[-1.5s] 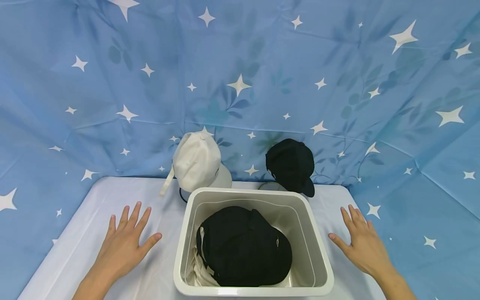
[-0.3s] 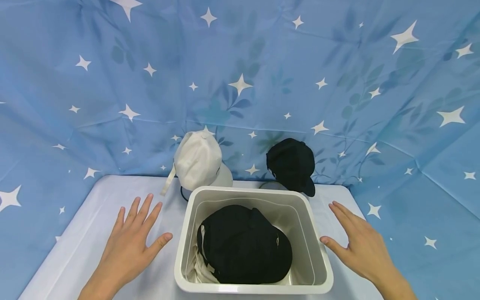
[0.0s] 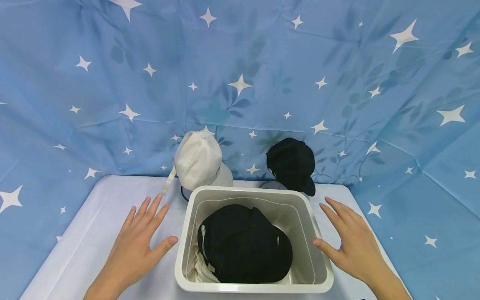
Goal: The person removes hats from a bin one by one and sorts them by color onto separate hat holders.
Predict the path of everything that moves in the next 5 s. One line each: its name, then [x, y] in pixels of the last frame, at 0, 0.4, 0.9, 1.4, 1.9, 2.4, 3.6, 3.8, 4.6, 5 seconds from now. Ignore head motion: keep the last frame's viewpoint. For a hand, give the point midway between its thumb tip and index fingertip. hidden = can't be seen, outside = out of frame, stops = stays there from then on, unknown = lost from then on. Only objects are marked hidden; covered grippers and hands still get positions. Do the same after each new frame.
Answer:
left hand: [176, 222] [186, 229] [192, 232] stops
right hand: [319, 223] [306, 226] [294, 227] [283, 227] [273, 229] [266, 230] [262, 234] [262, 235] [267, 232] [271, 229]

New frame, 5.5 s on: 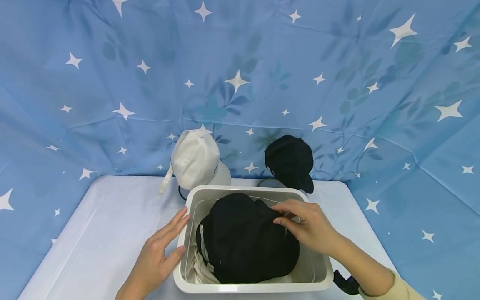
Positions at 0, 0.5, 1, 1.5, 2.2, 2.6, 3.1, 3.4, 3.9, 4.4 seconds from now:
black baseball cap: [249, 237] [254, 228] [259, 221] [268, 211] [289, 188] [297, 174] [303, 153] stops
right hand: [278, 219] [278, 209] [282, 201] [293, 190] [319, 168] [329, 149] [336, 130] [335, 123] [332, 121] [328, 127]

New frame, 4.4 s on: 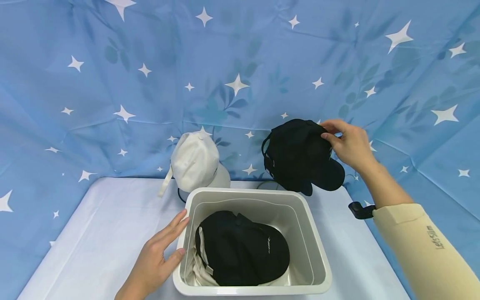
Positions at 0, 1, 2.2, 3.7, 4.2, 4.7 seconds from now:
black baseball cap: [303, 154] [298, 162] [292, 167] stops
right hand: [327, 129] [322, 141] [319, 150] [313, 170] [295, 189] [279, 207]

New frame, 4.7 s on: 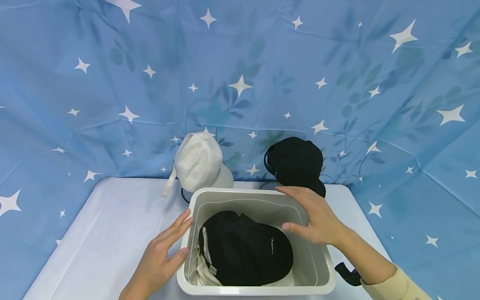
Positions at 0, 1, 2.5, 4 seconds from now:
right hand: [282, 207] [260, 226] [256, 235] [270, 221]

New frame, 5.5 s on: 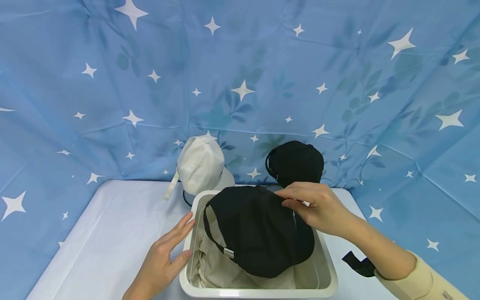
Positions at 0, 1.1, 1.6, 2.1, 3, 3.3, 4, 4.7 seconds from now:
black baseball cap with a silver buckle: [262, 230] [289, 196] [301, 181] [309, 167] [316, 155] [314, 154] [309, 158] [305, 162]
right hand: [284, 202] [316, 172] [330, 153] [335, 141] [345, 129] [341, 130] [336, 135] [330, 141]

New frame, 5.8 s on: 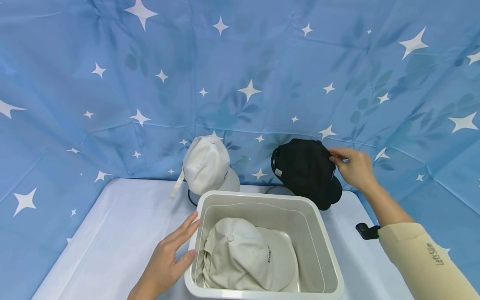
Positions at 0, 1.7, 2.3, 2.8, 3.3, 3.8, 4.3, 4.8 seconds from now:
right hand: [335, 154] [328, 163] [312, 175] [299, 187] [282, 206] [268, 222] [260, 231] [255, 240]

